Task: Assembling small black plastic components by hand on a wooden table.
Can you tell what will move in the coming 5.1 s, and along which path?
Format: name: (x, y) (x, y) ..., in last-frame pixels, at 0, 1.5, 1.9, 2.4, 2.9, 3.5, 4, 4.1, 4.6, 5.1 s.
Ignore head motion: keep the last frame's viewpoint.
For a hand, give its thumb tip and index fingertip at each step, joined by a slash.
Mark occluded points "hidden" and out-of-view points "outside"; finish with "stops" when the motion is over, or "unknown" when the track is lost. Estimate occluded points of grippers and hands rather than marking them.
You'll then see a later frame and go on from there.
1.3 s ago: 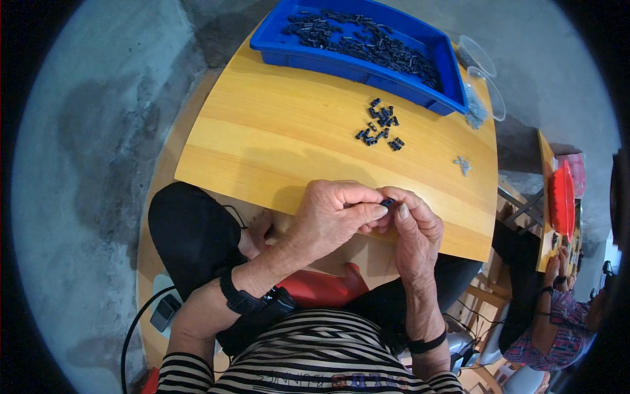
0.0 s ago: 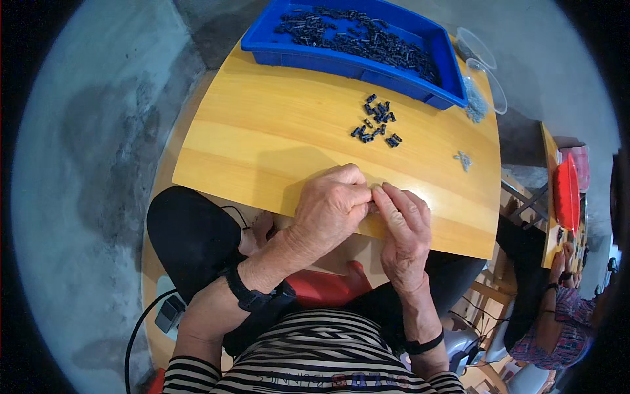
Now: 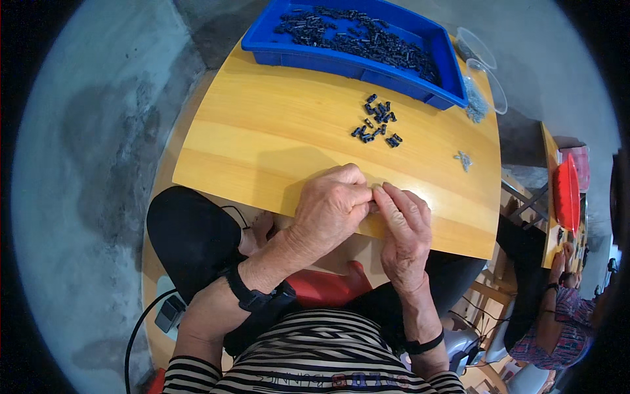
small black plastic connector: (372, 202) hidden hidden hidden hidden hidden (508, 241) hidden hidden hidden
left hand: (366, 201)/(367, 199) (368, 211)/(368, 201) (370, 213)/(370, 196) (365, 210)/(365, 194) (354, 200)/(354, 184) (382, 220)/(378, 214) (345, 144)/(348, 134) (347, 143)/(350, 132) (348, 150)/(358, 139) (351, 152)/(357, 141)
right hand: (388, 222)/(378, 193) (349, 150)/(337, 135) (333, 164)/(322, 146) (326, 167)/(319, 149) (317, 155)/(314, 141) (383, 229)/(386, 203) (507, 249)/(513, 232) (504, 250)/(511, 233) (434, 174)/(432, 150) (400, 153)/(399, 128)

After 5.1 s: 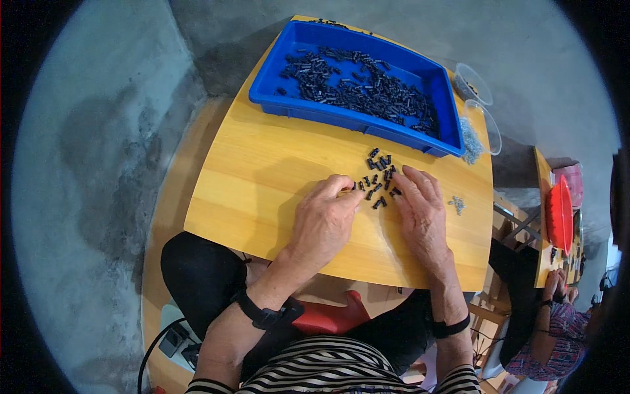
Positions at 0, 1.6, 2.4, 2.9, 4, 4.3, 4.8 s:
small black plastic sleeve: (353, 186) (355, 168) (382, 231) (376, 237) hidden hidden hidden
left hand: (353, 204)/(359, 193) (349, 169)/(348, 163) (373, 232)/(375, 226) (378, 242)/(378, 240) (372, 242)/(369, 242) (379, 243)/(374, 242) (374, 248)/(371, 249)
right hand: (398, 201)/(399, 178) (383, 234)/(383, 221) (383, 236)/(386, 228) (380, 242)/(381, 233) (376, 248)/(383, 243) stops

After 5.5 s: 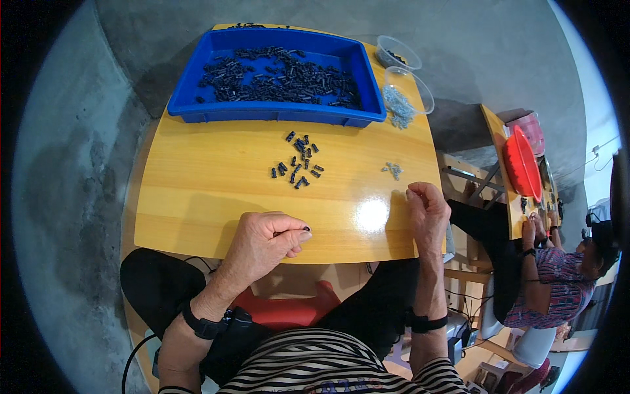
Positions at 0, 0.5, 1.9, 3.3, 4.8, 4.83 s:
tiny translucent insert: hidden hidden (386, 213) (320, 232) (333, 226) (333, 226)
right hand: (411, 194)/(413, 190) (404, 180)/(406, 178) (390, 212)/(388, 214) (320, 234)/(321, 230) (338, 226)/(333, 219) (337, 226)/(333, 219)

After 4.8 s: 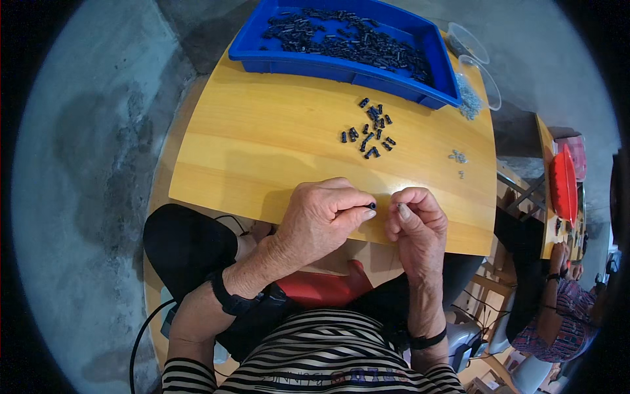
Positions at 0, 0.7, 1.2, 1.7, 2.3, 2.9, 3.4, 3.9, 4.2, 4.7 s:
right hand: (404, 206)/(399, 198) (392, 207)/(388, 196) (394, 205)/(388, 195) (396, 209)/(397, 197) (397, 205)/(392, 194) (384, 213)/(381, 187) (379, 211)/(374, 187) (379, 209)/(374, 190) (376, 210)/(370, 192) (370, 210)/(365, 194)

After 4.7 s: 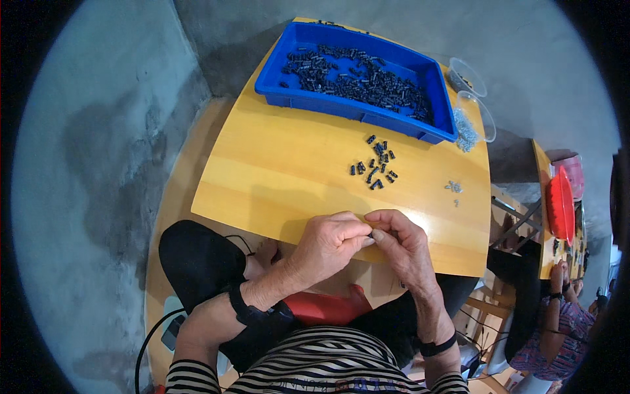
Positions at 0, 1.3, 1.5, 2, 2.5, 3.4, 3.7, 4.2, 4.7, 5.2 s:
small black plastic sleeve: hidden (354, 220) (355, 219) (356, 217) (363, 221) (363, 223) (365, 222) (370, 221) (366, 227) (364, 234)
small black plastic plug: (379, 183) (379, 183) (380, 183) (378, 210) (365, 222) (361, 224) (365, 224) (372, 223) (366, 225) (365, 229)
left hand: (369, 240)/(366, 233) (350, 226)/(350, 219) (350, 223)/(351, 216) (351, 222)/(353, 215) (358, 227)/(357, 219) (359, 228)/(355, 225) (361, 222)/(361, 222) (369, 229)/(369, 227) (363, 233)/(365, 229) (360, 227)/(361, 233)
right hand: (373, 234)/(369, 220) (389, 192)/(392, 184) (390, 189)/(392, 184) (389, 206)/(387, 202) (373, 218)/(372, 214) (369, 222)/(370, 219) (369, 216)/(368, 213) (376, 226)/(371, 210) (360, 240)/(365, 215) (361, 239)/(368, 215)

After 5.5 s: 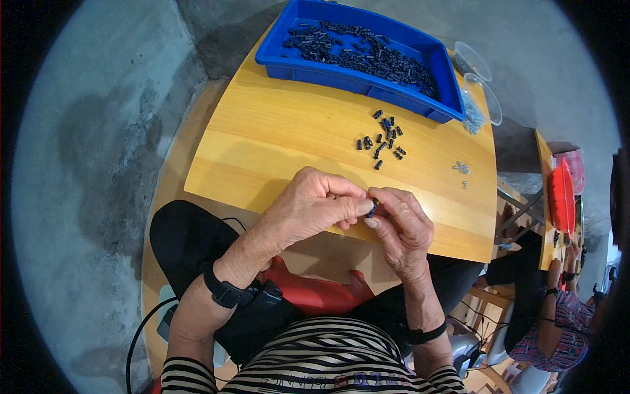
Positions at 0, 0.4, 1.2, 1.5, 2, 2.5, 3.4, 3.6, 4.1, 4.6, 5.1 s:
small black plastic sleeve: (371, 212) (367, 202) hidden hidden (377, 204) hidden hidden hidden (362, 210) (421, 216) (467, 220)
small black plastic plug: (374, 205) hidden hidden hidden (380, 204) hidden hidden hidden hidden hidden (470, 220)
left hand: (366, 205)/(365, 208) (367, 211)/(365, 205) (377, 211)/(372, 205) (378, 211)/(372, 205) (373, 210)/(370, 204) (376, 213)/(375, 206) (373, 207)/(368, 196) (370, 207)/(364, 195) (362, 215)/(357, 209) (364, 223)/(358, 218) (367, 210)/(362, 208)
right hand: (366, 220)/(373, 192) (370, 213)/(370, 193) (384, 203)/(384, 197) (383, 202)/(383, 197) (392, 187)/(388, 183) (384, 140)/(351, 142) (334, 171)/(328, 160) (331, 166)/(323, 155) (364, 230)/(371, 199) (363, 229)/(371, 209) (463, 228)/(473, 211)

